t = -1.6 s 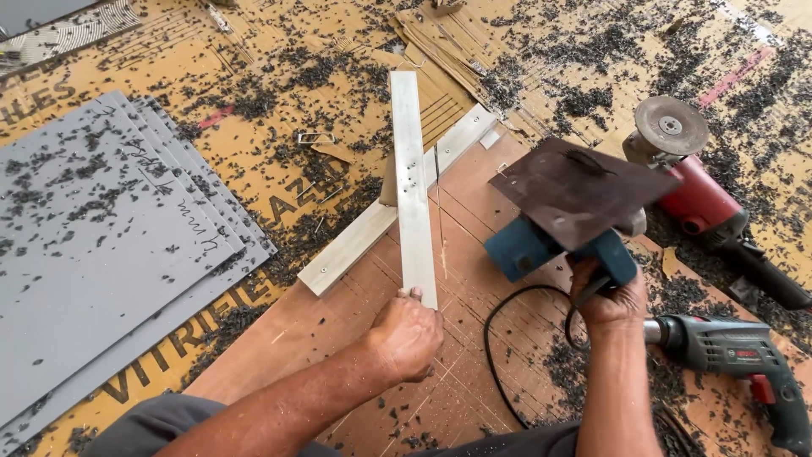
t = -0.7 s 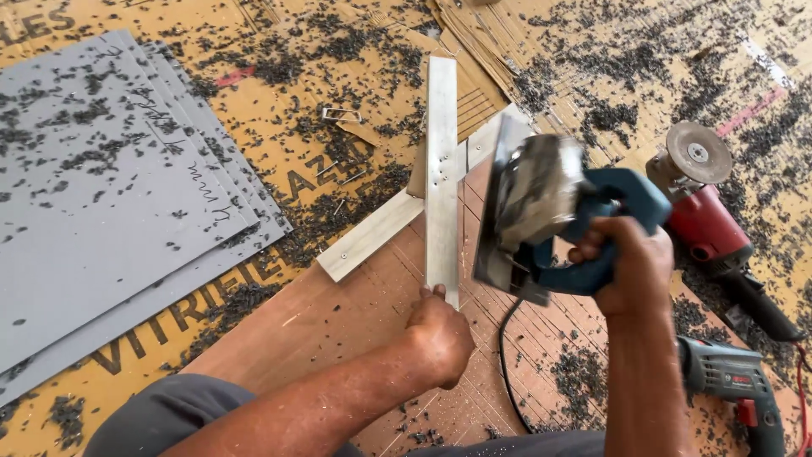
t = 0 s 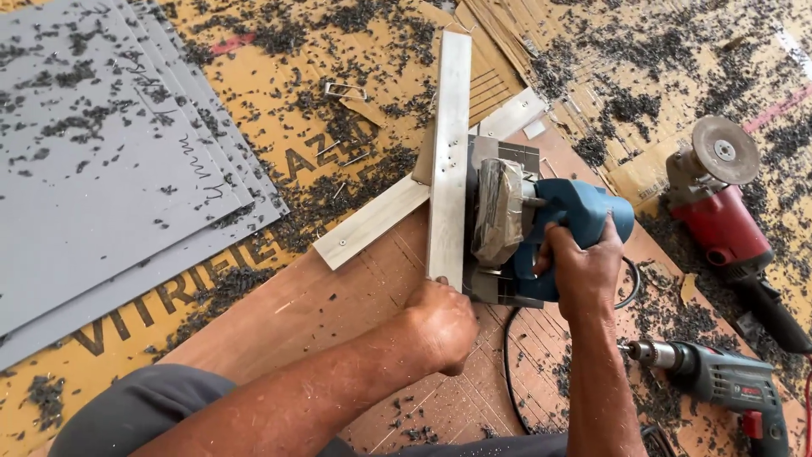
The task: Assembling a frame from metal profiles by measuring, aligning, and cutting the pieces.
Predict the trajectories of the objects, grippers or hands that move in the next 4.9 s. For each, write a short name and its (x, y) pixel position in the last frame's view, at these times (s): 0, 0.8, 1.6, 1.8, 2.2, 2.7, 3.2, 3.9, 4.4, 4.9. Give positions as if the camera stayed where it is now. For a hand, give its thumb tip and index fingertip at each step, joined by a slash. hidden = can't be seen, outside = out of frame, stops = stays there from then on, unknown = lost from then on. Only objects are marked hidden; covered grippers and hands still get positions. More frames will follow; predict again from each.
blue circular saw: (535, 222) (532, 222) (538, 219) (542, 221) (549, 215) (550, 210) (545, 197) (541, 152) (540, 128) (541, 127)
left hand: (449, 356)/(437, 327) (460, 354)/(450, 315) (455, 350)/(448, 322) (453, 348)/(444, 319) (452, 350)/(435, 337) (451, 354)/(441, 328) (456, 352)/(445, 324) (457, 345)/(440, 326) stops
right hand: (549, 224)/(561, 216) (547, 220)/(563, 216) (586, 197)/(556, 214) (587, 198)/(558, 218) (582, 196)/(558, 218) (579, 185)/(557, 210) (573, 168)/(556, 195) (571, 103)/(555, 135) (568, 71)/(554, 107) (572, 71)/(556, 105)

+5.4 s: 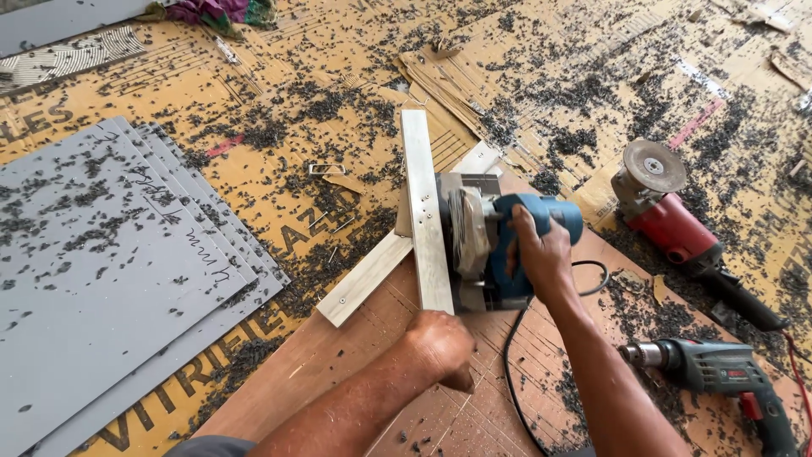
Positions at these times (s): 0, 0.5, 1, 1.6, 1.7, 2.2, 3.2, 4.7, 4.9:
blue circular saw: (500, 239) (515, 268) (521, 264) (582, 247) (589, 250) (589, 254) (601, 267) (608, 262) (608, 262)
left hand: (466, 391)/(435, 362) (451, 294)/(427, 272) (391, 235)/(376, 236) (390, 232)/(372, 237) (389, 232)/(372, 237) (383, 230)/(365, 235) (380, 232)/(362, 238) (383, 225)/(367, 230) (383, 225)/(367, 231)
right hand: (517, 209)/(511, 229) (528, 250)/(521, 269) (524, 249)/(525, 274) (646, 240)/(633, 243) (657, 247)/(649, 257) (661, 281)/(658, 288) (652, 325)/(621, 314) unknown

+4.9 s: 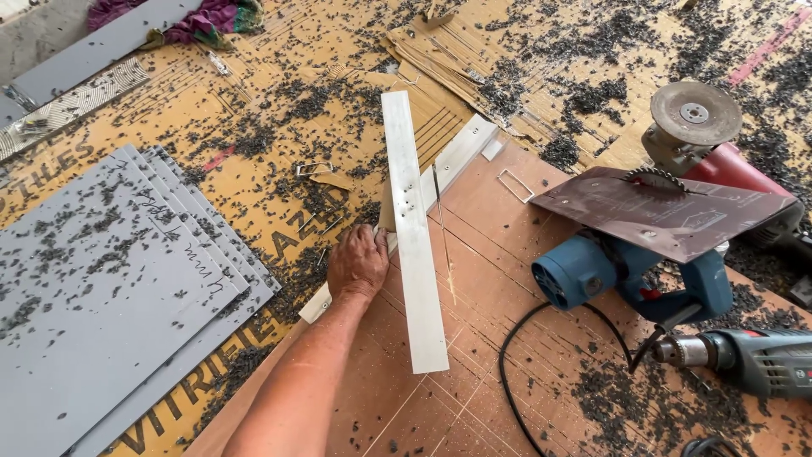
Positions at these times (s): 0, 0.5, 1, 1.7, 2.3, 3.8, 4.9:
right hand: (491, 326)/(488, 318) (558, 405)/(551, 396) unknown

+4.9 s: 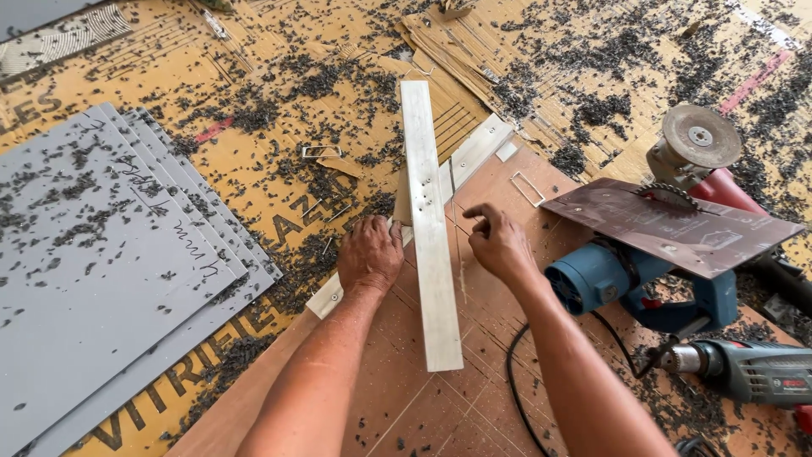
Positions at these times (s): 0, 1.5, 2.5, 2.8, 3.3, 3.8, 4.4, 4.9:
right hand: (483, 233)/(470, 216) (456, 215)/(464, 207) (461, 217)/(471, 218) (468, 216)/(473, 216) (456, 219)/(461, 218) (467, 217)/(468, 211) (481, 201)/(487, 201) (525, 160)/(530, 131)

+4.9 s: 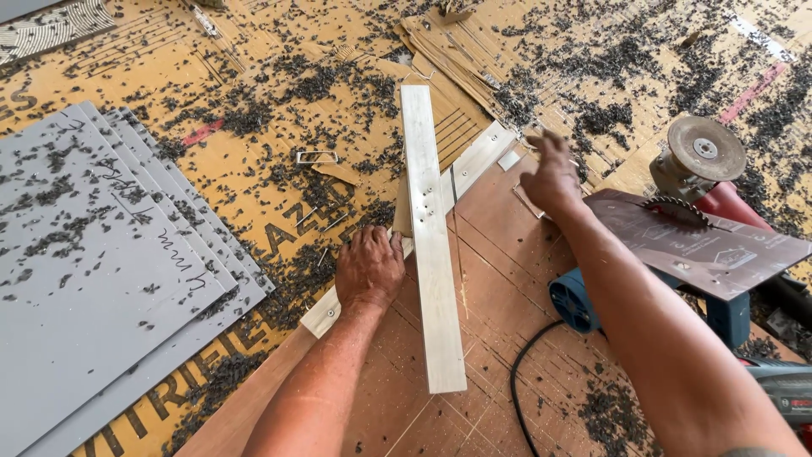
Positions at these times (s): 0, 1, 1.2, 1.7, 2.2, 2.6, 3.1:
small white square offcut: (509, 160) (512, 182) (520, 164) (313, 126) (311, 148) stops
right hand: (525, 171)/(531, 142) (518, 183)/(529, 173) (514, 174)/(529, 160) (332, 130)/(329, 104) (500, 207)/(495, 195) (500, 362)/(503, 342) (486, 371)/(492, 345)

